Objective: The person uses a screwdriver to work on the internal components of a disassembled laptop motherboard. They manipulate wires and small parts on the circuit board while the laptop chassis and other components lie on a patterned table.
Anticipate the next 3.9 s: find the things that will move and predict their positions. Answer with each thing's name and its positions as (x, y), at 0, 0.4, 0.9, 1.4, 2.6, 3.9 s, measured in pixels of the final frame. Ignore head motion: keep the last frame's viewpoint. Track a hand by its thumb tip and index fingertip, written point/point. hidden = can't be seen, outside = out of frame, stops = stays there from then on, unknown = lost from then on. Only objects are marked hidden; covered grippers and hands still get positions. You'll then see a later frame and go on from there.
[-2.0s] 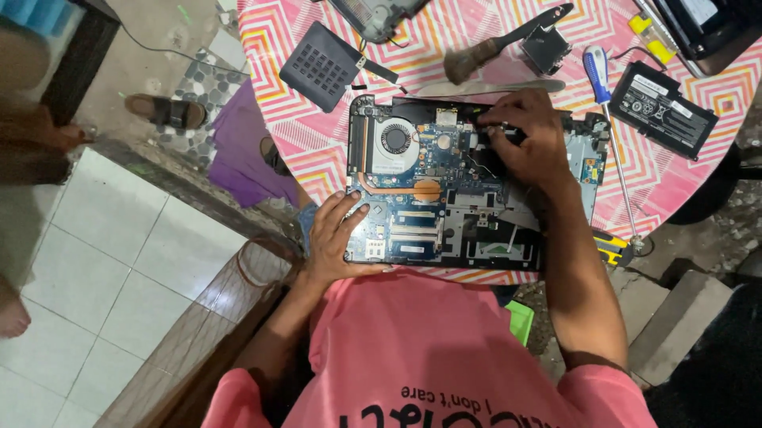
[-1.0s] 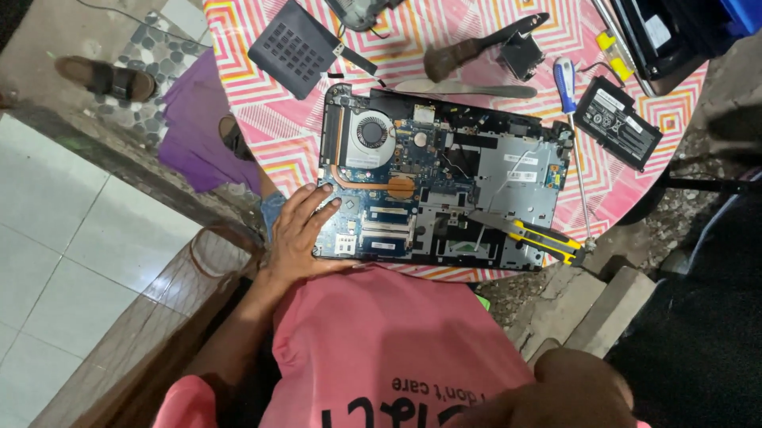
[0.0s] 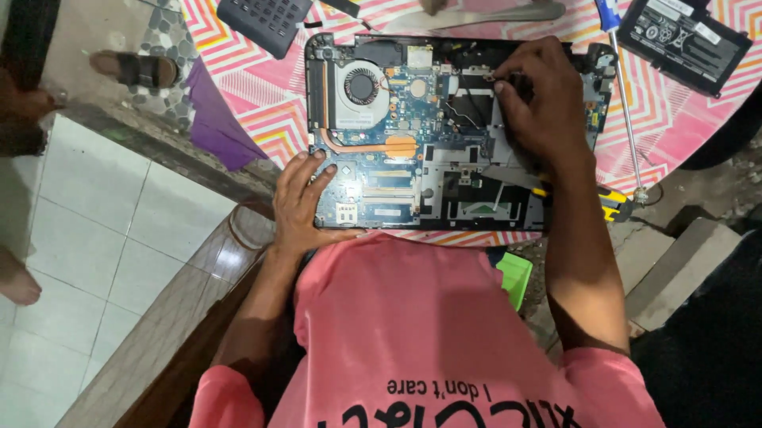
thin black wire with connector: (491, 81) (508, 119) (500, 129) (503, 125) (520, 121) (513, 114)
right hand: (500, 82)/(500, 74) (517, 120)/(515, 116) (507, 134)/(512, 129) (515, 136)/(511, 126) (529, 123)/(535, 119) (527, 115)/(521, 111)

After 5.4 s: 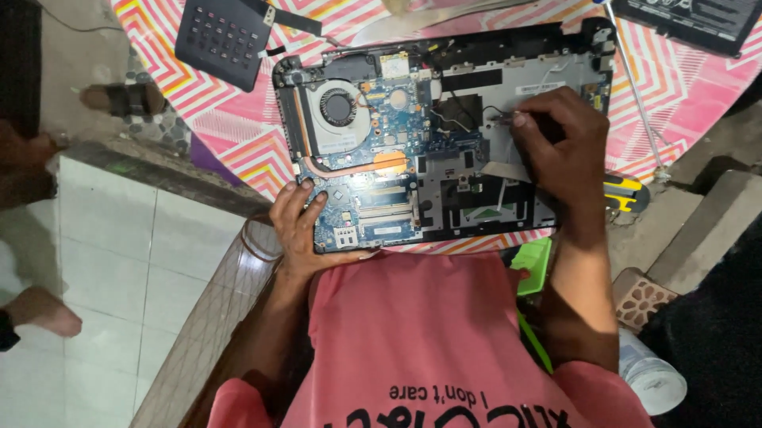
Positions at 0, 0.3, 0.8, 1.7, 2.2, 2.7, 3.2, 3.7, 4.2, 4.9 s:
black hard drive in perforated cover: (223, 40) (223, 40) (223, 40) (189, 43) (190, 38) stops
thin black wire with connector: (502, 117) (504, 115) (503, 114) (505, 107) (507, 105) (505, 104) (505, 106) (509, 105) stops
short white ribbon cable with blue tip: (269, 53) (269, 53) (269, 53) (269, 53) (269, 53) (269, 53) (260, 71) (364, 169) (452, 192) (452, 178)
left hand: (370, 254)/(325, 198) (370, 256)/(323, 199) (370, 260)/(322, 200) (215, 81)/(159, 38) (215, 74)/(180, 41) (273, 140)/(271, 68) (265, 120)/(250, 86) (339, 187)/(348, 178) (424, 221)/(429, 210) (375, 193)/(391, 199)
right hand: (516, 114)/(514, 109) (520, 119)/(520, 114) (517, 122)/(522, 118) (518, 122)/(523, 116) (521, 119)/(524, 113) (518, 118)/(523, 113) (519, 119)/(523, 115) (525, 122)/(525, 122) (475, 181)/(473, 167) (477, 171)/(477, 168)

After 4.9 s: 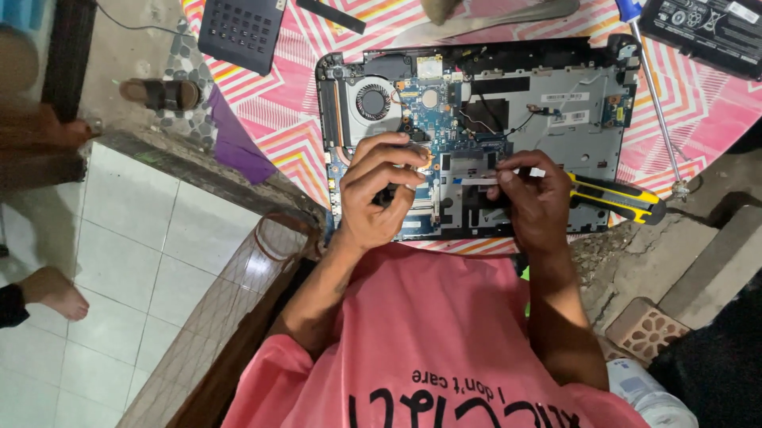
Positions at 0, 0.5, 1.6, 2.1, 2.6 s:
left hand: (407, 180)/(422, 186) (363, 155)/(379, 140) (353, 152)/(376, 143) (413, 148)/(433, 152) (423, 136)/(442, 149)

